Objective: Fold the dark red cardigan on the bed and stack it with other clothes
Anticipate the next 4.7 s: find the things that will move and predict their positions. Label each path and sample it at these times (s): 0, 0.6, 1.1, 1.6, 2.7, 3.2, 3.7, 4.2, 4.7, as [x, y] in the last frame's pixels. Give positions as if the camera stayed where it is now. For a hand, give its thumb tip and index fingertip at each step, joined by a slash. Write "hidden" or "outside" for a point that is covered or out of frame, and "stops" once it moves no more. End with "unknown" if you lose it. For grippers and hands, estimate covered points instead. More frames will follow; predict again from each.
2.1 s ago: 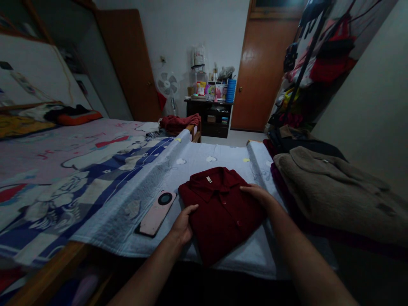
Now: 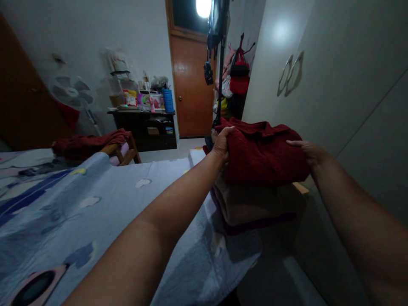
dark red cardigan: [263, 155] [258, 173] [256, 176] [255, 178] [253, 181] [254, 179] [254, 177] [255, 177] [258, 178]
left hand: [235, 130]/[238, 130] [244, 180]/[243, 170] [239, 176]/[231, 172] [248, 167]/[244, 158] [250, 171]/[241, 159] [252, 193]/[242, 176] [252, 195]/[241, 178] [243, 202]/[240, 184] [165, 232]/[168, 216]
right hand: [284, 145]/[278, 145] [279, 168]/[275, 161] [273, 163]/[280, 152] [251, 167]/[252, 159] [252, 168]/[252, 160] [250, 179]/[247, 176] [249, 180]/[247, 177] [247, 179]/[245, 175] [174, 220]/[171, 208]

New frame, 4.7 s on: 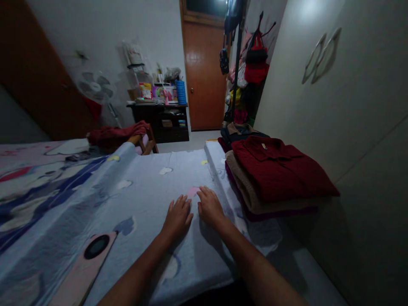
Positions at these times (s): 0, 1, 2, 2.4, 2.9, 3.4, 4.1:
dark red cardigan: [280, 170] [280, 170] [280, 170] [280, 170] [283, 166] [230, 180] [207, 210]
left hand: [191, 214]/[193, 201] [175, 213]/[178, 206] [172, 212]/[177, 209] [172, 212]/[177, 209] [172, 212]/[177, 209] [160, 198]/[171, 195] [186, 194]/[188, 189]
right hand: [200, 203]/[196, 193] [196, 210]/[195, 201] [196, 212]/[194, 204] [230, 186]/[228, 173] [264, 168]/[260, 165] [179, 212]/[171, 212] [219, 211]/[215, 203]

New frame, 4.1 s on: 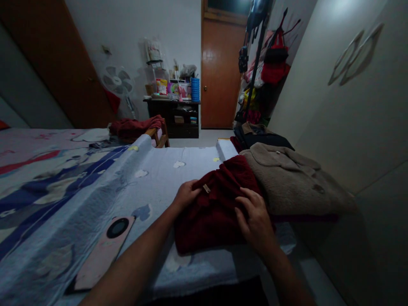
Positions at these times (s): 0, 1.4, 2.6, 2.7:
dark red cardigan: [220, 207] [172, 160] [195, 219] [196, 215]
left hand: [202, 188]/[203, 183] [130, 172]/[126, 163] [166, 216]/[172, 207] [164, 209]/[168, 202]
right hand: [238, 208]/[234, 199] [202, 149]/[201, 142] [223, 200]/[222, 190] [227, 200]/[227, 189]

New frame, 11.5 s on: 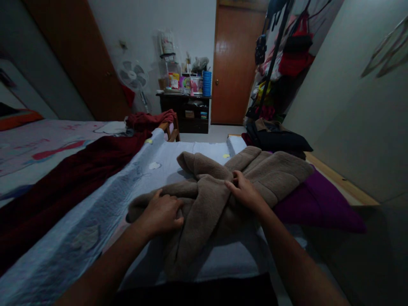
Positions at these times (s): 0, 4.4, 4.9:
beige fleece jacket: [220, 194] [13, 187] outside
right hand: [225, 185]/[228, 174] [81, 170]/[98, 164] outside/[59, 175]

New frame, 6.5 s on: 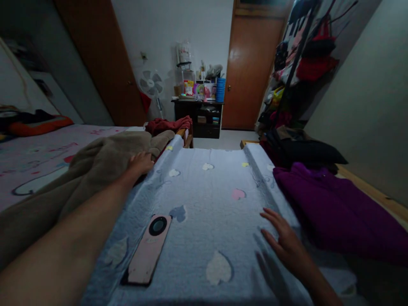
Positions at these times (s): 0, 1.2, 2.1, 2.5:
beige fleece jacket: [89, 174] [156, 163] stops
purple zip jacket: [338, 208] [338, 212] [319, 184] [240, 169]
left hand: [153, 161]/[152, 157] [322, 207]/[303, 192] [287, 186]/[276, 165] [209, 176]/[209, 163]
right hand: [264, 230]/[260, 215] [367, 220]/[376, 217] [356, 193]/[354, 183] [261, 194]/[259, 181]

